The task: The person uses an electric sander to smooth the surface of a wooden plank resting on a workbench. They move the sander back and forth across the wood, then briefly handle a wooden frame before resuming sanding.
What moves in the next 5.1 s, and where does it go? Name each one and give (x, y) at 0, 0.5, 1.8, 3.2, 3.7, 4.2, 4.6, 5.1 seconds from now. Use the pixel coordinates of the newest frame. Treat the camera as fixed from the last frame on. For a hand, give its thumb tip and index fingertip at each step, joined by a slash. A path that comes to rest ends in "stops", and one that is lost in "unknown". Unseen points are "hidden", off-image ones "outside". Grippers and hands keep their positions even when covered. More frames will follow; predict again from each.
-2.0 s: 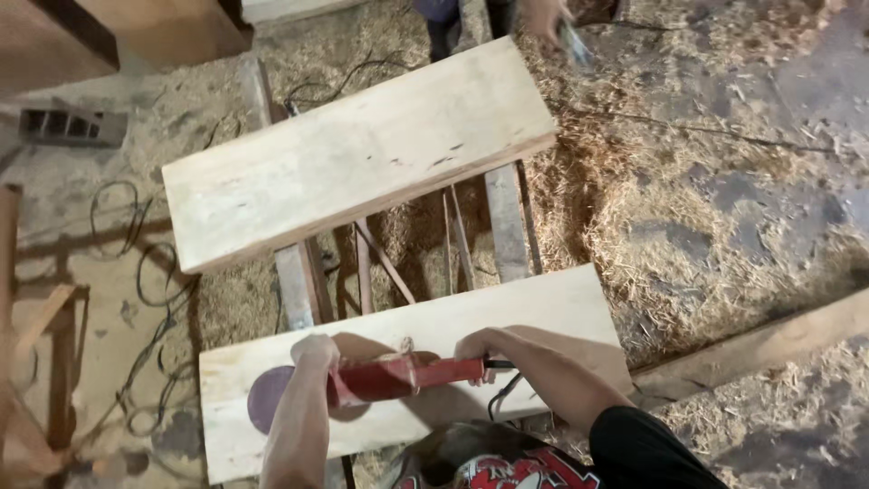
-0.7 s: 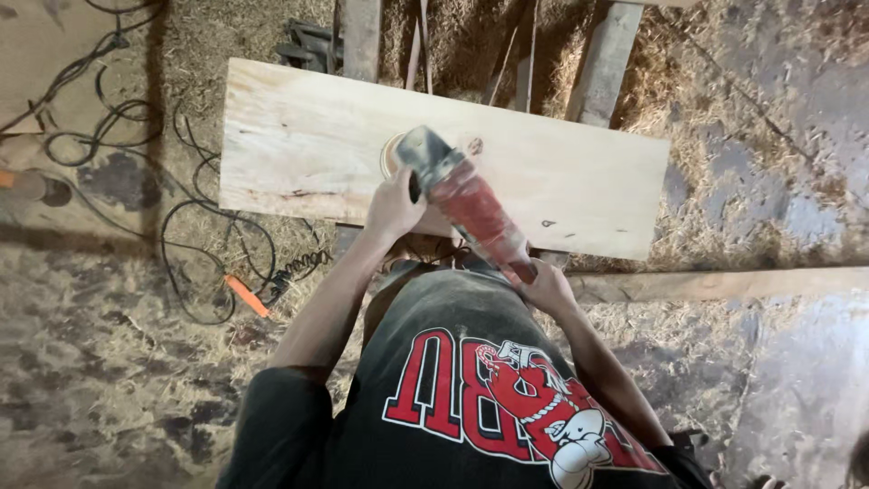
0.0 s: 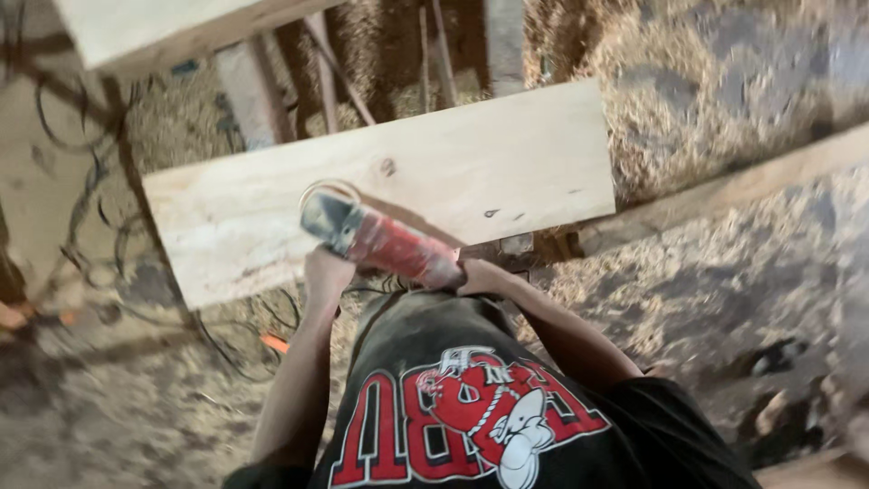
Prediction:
red electric disc sander: (380, 240) (373, 246) (373, 222) (379, 219) stops
left hand: (362, 247)/(343, 254) (359, 246)/(350, 237) (338, 238)/(326, 241) (341, 232)/(336, 233) stops
right hand: (458, 291)/(459, 264) (430, 288)/(432, 270) (442, 272)/(456, 258) stops

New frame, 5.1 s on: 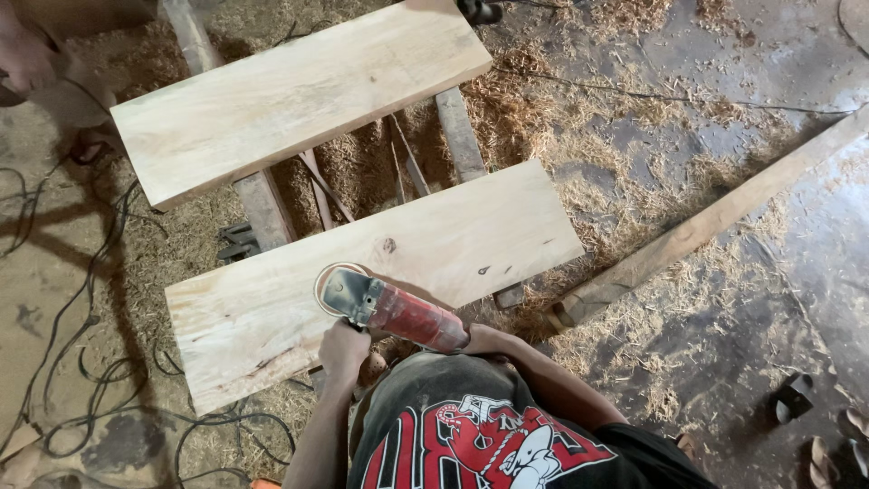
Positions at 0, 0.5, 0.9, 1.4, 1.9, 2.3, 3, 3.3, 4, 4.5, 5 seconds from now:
red electric disc sander: (394, 310) (402, 305) (407, 318) (415, 312) (405, 318) stops
left hand: (364, 328)/(357, 332) (375, 318)/(375, 328) (382, 338)/(373, 337) (385, 327)/(386, 332) (375, 334)/(374, 337) (378, 332)/(377, 336) (375, 333)/(375, 334) (376, 336)/(375, 336) (379, 332)/(379, 334) (379, 337)/(378, 337) (376, 339)/(376, 337)

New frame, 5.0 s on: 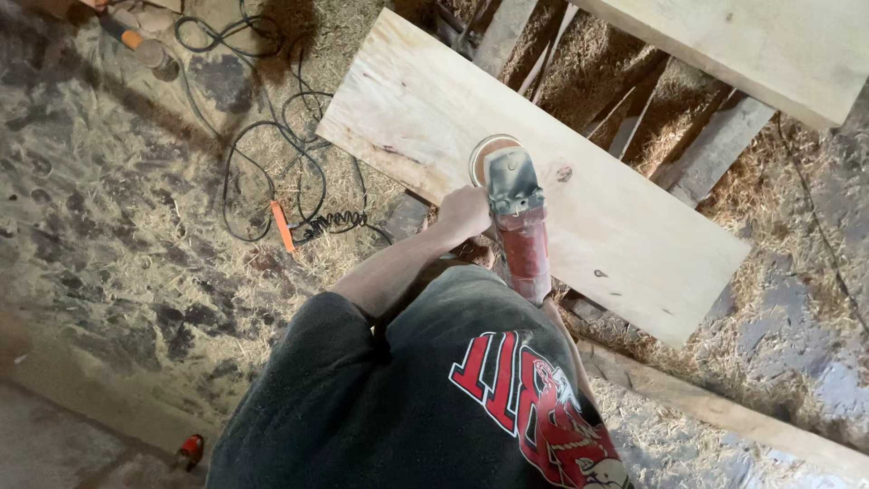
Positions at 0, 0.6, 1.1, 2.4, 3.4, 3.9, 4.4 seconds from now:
red electric disc sander: (519, 223) (521, 223) (520, 222) (529, 223) (594, 283) (615, 287) (646, 289)
left hand: (483, 212)/(481, 210) (485, 212)/(482, 211) (486, 211)/(480, 213) (508, 201)/(500, 199) (594, 258)/(589, 254) (608, 258)/(601, 251) (654, 249)/(645, 247)

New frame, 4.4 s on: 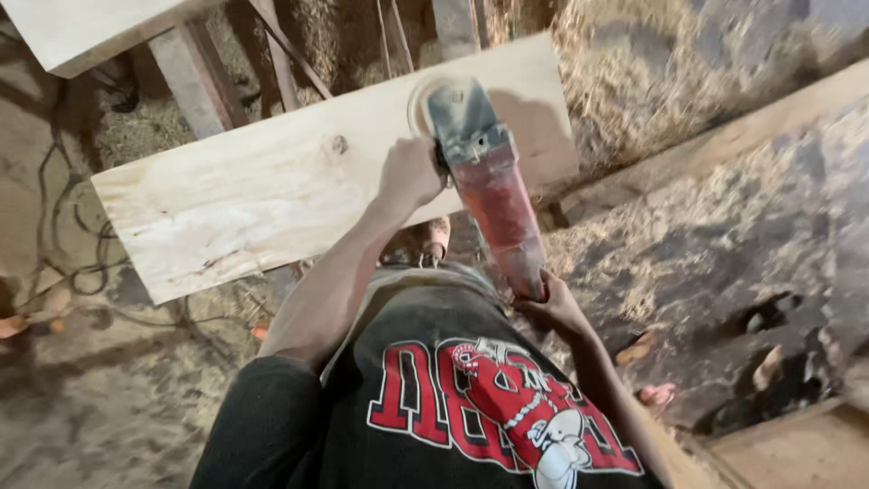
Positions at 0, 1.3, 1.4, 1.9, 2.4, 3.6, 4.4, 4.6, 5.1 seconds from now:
red electric disc sander: (487, 185) (477, 187) (463, 191) (378, 211) (490, 226) (412, 225) (483, 210) (473, 208) (362, 229)
left hand: (442, 159)/(438, 162) (432, 170)/(431, 171) (415, 173)/(415, 173) (339, 211)/(338, 212) (453, 209)/(448, 214) (365, 226)/(364, 226) (437, 192)/(439, 198) (431, 192)/(432, 203) (320, 233)/(322, 240)
right hand: (512, 302)/(517, 295) (511, 283)/(518, 290) (501, 283)/(508, 288) (442, 299)/(458, 285) (522, 329)/(524, 324) (465, 310)/(483, 305) (515, 313)/(520, 314) (505, 312)/(512, 315) (444, 294)/(459, 284)

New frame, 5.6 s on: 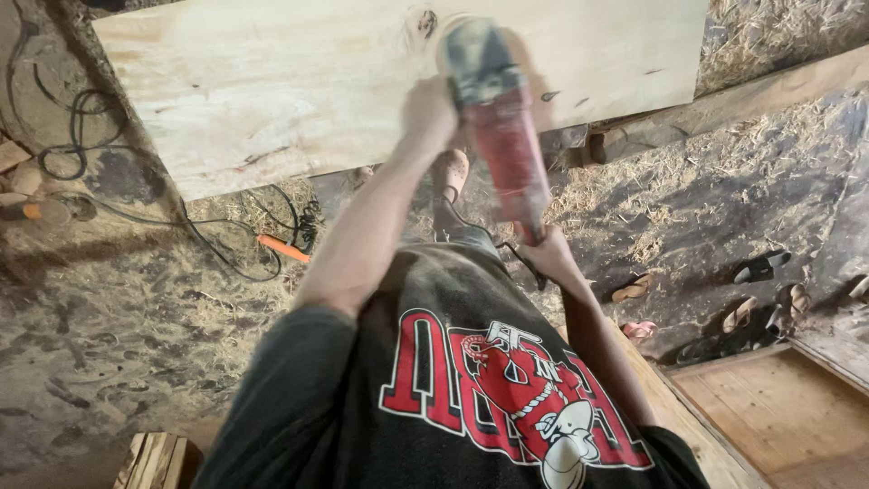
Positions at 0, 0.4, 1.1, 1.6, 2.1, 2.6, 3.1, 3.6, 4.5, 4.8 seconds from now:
red electric disc sander: (498, 125) (479, 118) (394, 123) (480, 118) (423, 125) (452, 110) (566, 115) (434, 106) (395, 119) (477, 109)
left hand: (457, 93)/(458, 108) (434, 92)/(430, 90) (345, 112)/(340, 115) (433, 90)/(433, 87) (367, 118)/(372, 115) (401, 85)/(397, 85) (520, 63)/(518, 69) (374, 76)/(379, 76) (348, 96)/(342, 96) (430, 73)/(429, 77)
right hand: (519, 244)/(525, 247) (501, 238)/(509, 242) (467, 233)/(473, 225) (507, 241)/(512, 239) (479, 240)/(488, 231) (498, 229)/(505, 222) (542, 244)/(547, 239) (463, 221)/(473, 222) (454, 235)/(465, 226) (487, 240)/(493, 236)

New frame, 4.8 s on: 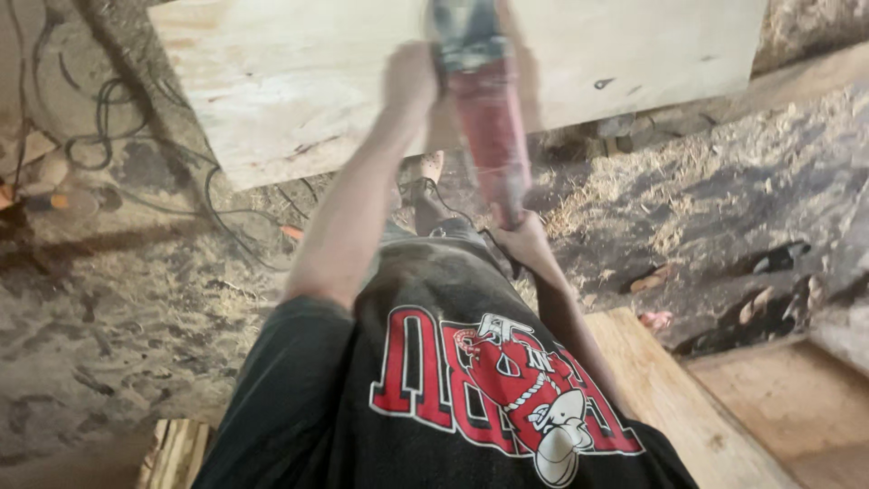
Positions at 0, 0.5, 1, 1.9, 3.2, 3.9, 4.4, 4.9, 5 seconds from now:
red electric disc sander: (485, 99) (442, 99) (330, 117) (315, 120) (325, 121) (417, 113) (333, 117) (428, 97) (461, 96)
left hand: (436, 63)/(435, 67) (385, 66)/(387, 69) (272, 106)/(269, 102) (263, 105)/(257, 105) (273, 99)/(270, 98) (365, 73)/(364, 74) (292, 97)/(282, 99) (381, 57)/(380, 63) (412, 49)/(412, 54)
right hand: (495, 233)/(502, 228) (464, 230)/(470, 226) (410, 223)/(419, 215) (395, 226)/(403, 225) (409, 230)/(414, 227) (440, 229)/(446, 237) (410, 230)/(421, 224) (448, 218)/(454, 225) (463, 219)/(468, 230)

